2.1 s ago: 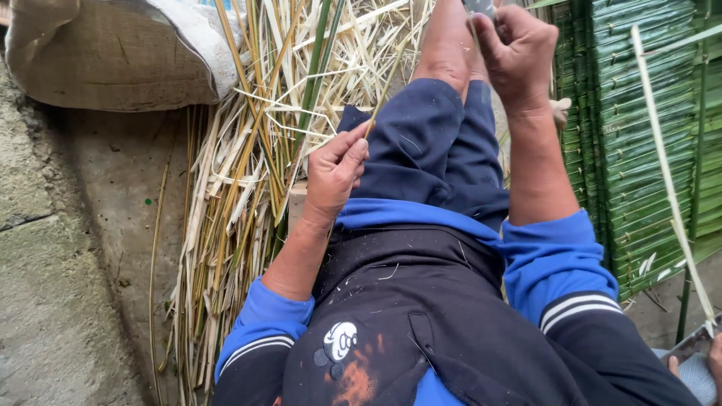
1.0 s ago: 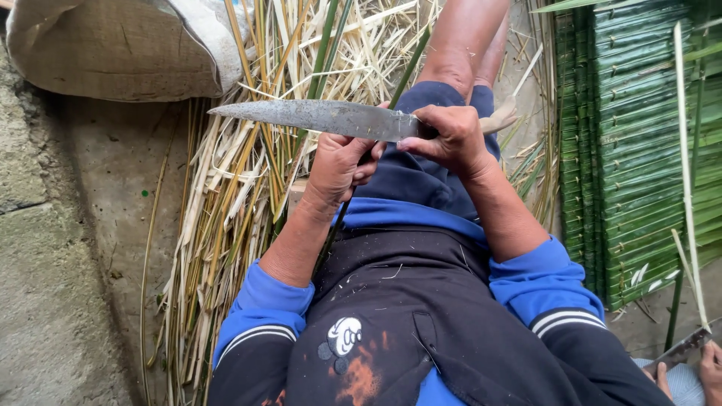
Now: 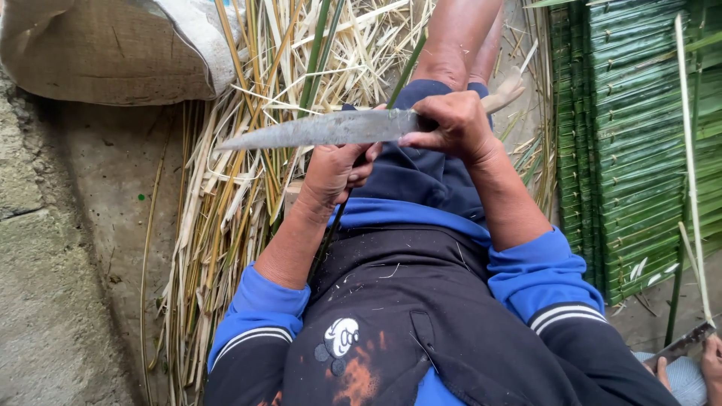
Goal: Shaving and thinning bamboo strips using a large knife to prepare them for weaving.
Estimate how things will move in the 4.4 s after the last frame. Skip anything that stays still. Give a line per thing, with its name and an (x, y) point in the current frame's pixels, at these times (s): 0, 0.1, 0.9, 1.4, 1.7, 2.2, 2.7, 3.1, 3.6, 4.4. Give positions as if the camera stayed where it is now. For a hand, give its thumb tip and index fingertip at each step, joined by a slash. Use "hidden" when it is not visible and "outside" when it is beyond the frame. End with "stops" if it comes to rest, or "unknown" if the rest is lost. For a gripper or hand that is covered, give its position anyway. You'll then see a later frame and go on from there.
large knife with wooden handle: (363, 126) (366, 125) (352, 125) (355, 101) (441, 26) (379, 75) (435, 36) (455, 40) (370, 101) (378, 89)
thin green bamboo strip: (390, 106) (390, 105) (386, 105) (371, 127) (382, 128) (387, 125) (389, 112) (386, 84) (399, 78) (414, 69)
left hand: (373, 131)/(380, 103) (371, 130)/(381, 106) (369, 129)/(379, 103) (364, 135)/(375, 124) (372, 145)/(382, 116) (373, 143)/(383, 118) (375, 134)/(389, 112) (372, 120)/(372, 109) (381, 123)/(387, 116) (391, 120)/(394, 118)
right hand: (396, 145)/(412, 116) (397, 141)/(416, 112) (391, 141)/(409, 122) (400, 109)/(416, 93) (453, 60)/(456, 66) (407, 113)/(421, 94) (449, 68)/(441, 84) (452, 76)/(458, 87) (387, 128)/(415, 120) (402, 124)/(405, 110)

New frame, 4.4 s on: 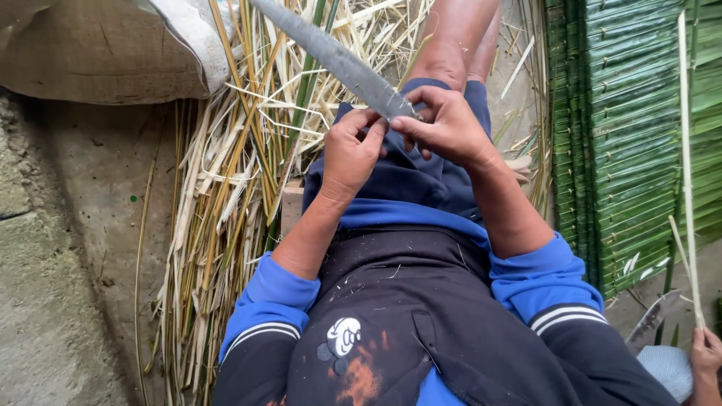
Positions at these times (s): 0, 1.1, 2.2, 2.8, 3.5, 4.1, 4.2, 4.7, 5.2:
large knife with wooden handle: (372, 90) (469, 14) (363, 100) (512, 19) (355, 111) (363, 108) (357, 114) (389, 52) (414, 60)
thin green bamboo strip: (408, 70) (382, 89) (394, 80) (352, 110) (387, 87) (390, 85) (389, 86) (386, 113) (365, 105)
left hand: (386, 122)/(389, 120) (359, 146)/(366, 135) (375, 135)/(379, 128) (343, 160)/(354, 156) (369, 128)/(369, 152) (366, 138)/(379, 142) (368, 138)/(378, 147) (366, 159)/(376, 158) (356, 140)/(357, 122)
right hand: (397, 125)/(400, 111) (471, 41)/(470, 36) (385, 114)/(395, 107) (499, 0)/(499, 3) (378, 123)/(385, 113) (385, 125)/(389, 108) (375, 132)/(381, 118) (415, 72)/(413, 70) (425, 76)/(413, 73)

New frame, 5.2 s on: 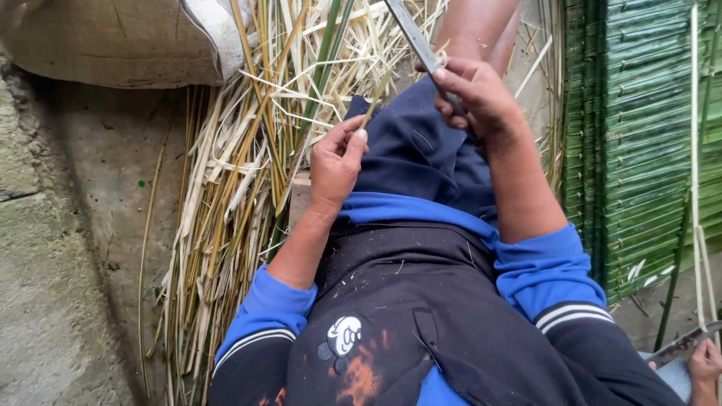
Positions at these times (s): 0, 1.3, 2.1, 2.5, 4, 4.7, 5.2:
large knife with wooden handle: (426, 56) (382, 81) (386, 98) (379, 113) (375, 116) (457, 20) (387, 80)
thin green bamboo strip: (375, 101) (388, 122) (376, 155) (387, 138) (381, 146) (386, 151) (358, 110)
left hand: (365, 137)/(366, 118) (377, 137)/(380, 133) (383, 131)/(398, 136) (389, 131)/(391, 131) (386, 137)/(389, 125) (383, 150)/(388, 133) (359, 120)/(357, 103)
right hand: (438, 73)/(425, 71) (410, 111)/(408, 104) (410, 126)/(401, 93) (401, 136)/(390, 103) (402, 140)/(392, 102) (459, 53)/(459, 49) (405, 105)/(405, 106)

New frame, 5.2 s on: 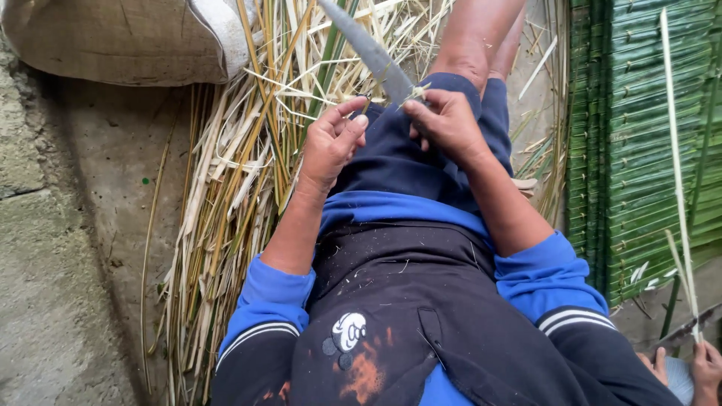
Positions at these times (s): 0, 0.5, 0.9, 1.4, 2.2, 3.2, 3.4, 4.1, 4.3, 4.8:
large knife with wooden handle: (393, 79) (367, 99) (379, 111) (379, 111) (379, 111) (428, 73) (447, 68) (391, 144) (394, 151) (489, 32)
thin green bamboo strip: (363, 109) (369, 88) (372, 85) (374, 84) (372, 85) (357, 98) (354, 138) (397, 160) (403, 151) (416, 177)
left hand: (364, 119)/(362, 102) (370, 105)/(364, 114) (367, 111)/(365, 121) (368, 110)/(367, 119) (367, 110)/(365, 122) (359, 72)/(372, 64) (384, 79)/(390, 77) (418, 142)/(420, 124) (413, 140)/(418, 127) (402, 166)/(411, 165)
right hand: (410, 105)/(410, 106) (388, 116)/(393, 119) (425, 57)/(429, 50) (401, 118)/(411, 99) (426, 69)/(444, 63) (437, 111)/(449, 105) (448, 111)/(461, 106) (420, 173)/(434, 133) (421, 174)/(431, 129) (483, 89)/(494, 74)

